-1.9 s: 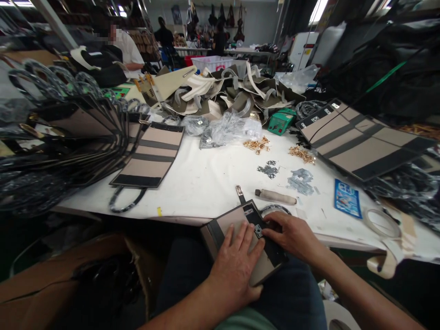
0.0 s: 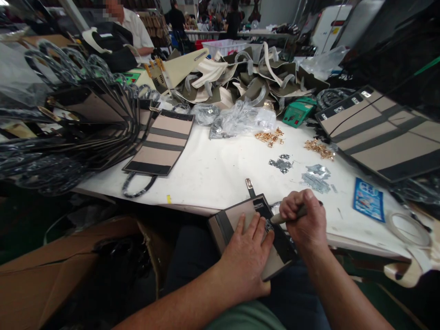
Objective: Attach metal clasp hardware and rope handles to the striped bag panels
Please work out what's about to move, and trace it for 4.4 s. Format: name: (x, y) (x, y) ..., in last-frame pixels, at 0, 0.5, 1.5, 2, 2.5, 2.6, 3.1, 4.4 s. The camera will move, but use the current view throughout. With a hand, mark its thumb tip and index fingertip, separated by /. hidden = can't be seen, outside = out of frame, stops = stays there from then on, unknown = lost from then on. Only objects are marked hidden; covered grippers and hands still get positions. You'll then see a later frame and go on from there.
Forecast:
striped bag panel with handle and clasp: (249, 240) (249, 240) (247, 243) (245, 242) (247, 240) (248, 241) (249, 240) outside
tape-wrapped metal hand tool: (294, 214) (285, 220) (278, 224) (255, 245) (275, 225) (284, 223) (329, 261) hidden
right hand: (306, 191)/(301, 206) (278, 205)/(281, 221) (264, 213)/(270, 230) (242, 235)/(247, 245) (267, 218)/(272, 234) (270, 216)/(275, 232) (306, 240)/(306, 260) unknown

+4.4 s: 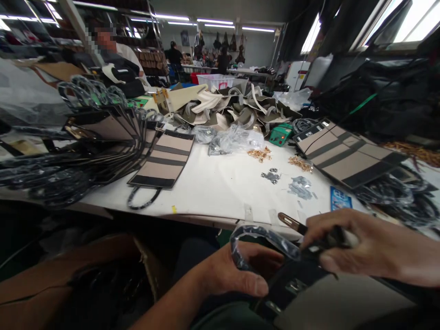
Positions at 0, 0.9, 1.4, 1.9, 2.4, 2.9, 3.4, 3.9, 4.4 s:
striped bag panel with handle and clasp: (333, 301) (285, 248) (283, 243) (276, 238) (279, 245) (277, 246) (279, 248) (285, 249) (290, 260)
tape-wrapped metal hand tool: hidden (286, 192) (274, 211) (266, 208) (255, 200) (247, 205) (256, 210) (274, 214) (269, 213)
left hand: (274, 290)/(289, 260) (250, 225)/(251, 229) (251, 223)/(250, 228) (249, 221)/(249, 227) (249, 223)/(250, 226) (249, 225)/(249, 227) (249, 225)/(249, 229) (249, 227)/(249, 230) (249, 231)/(249, 233)

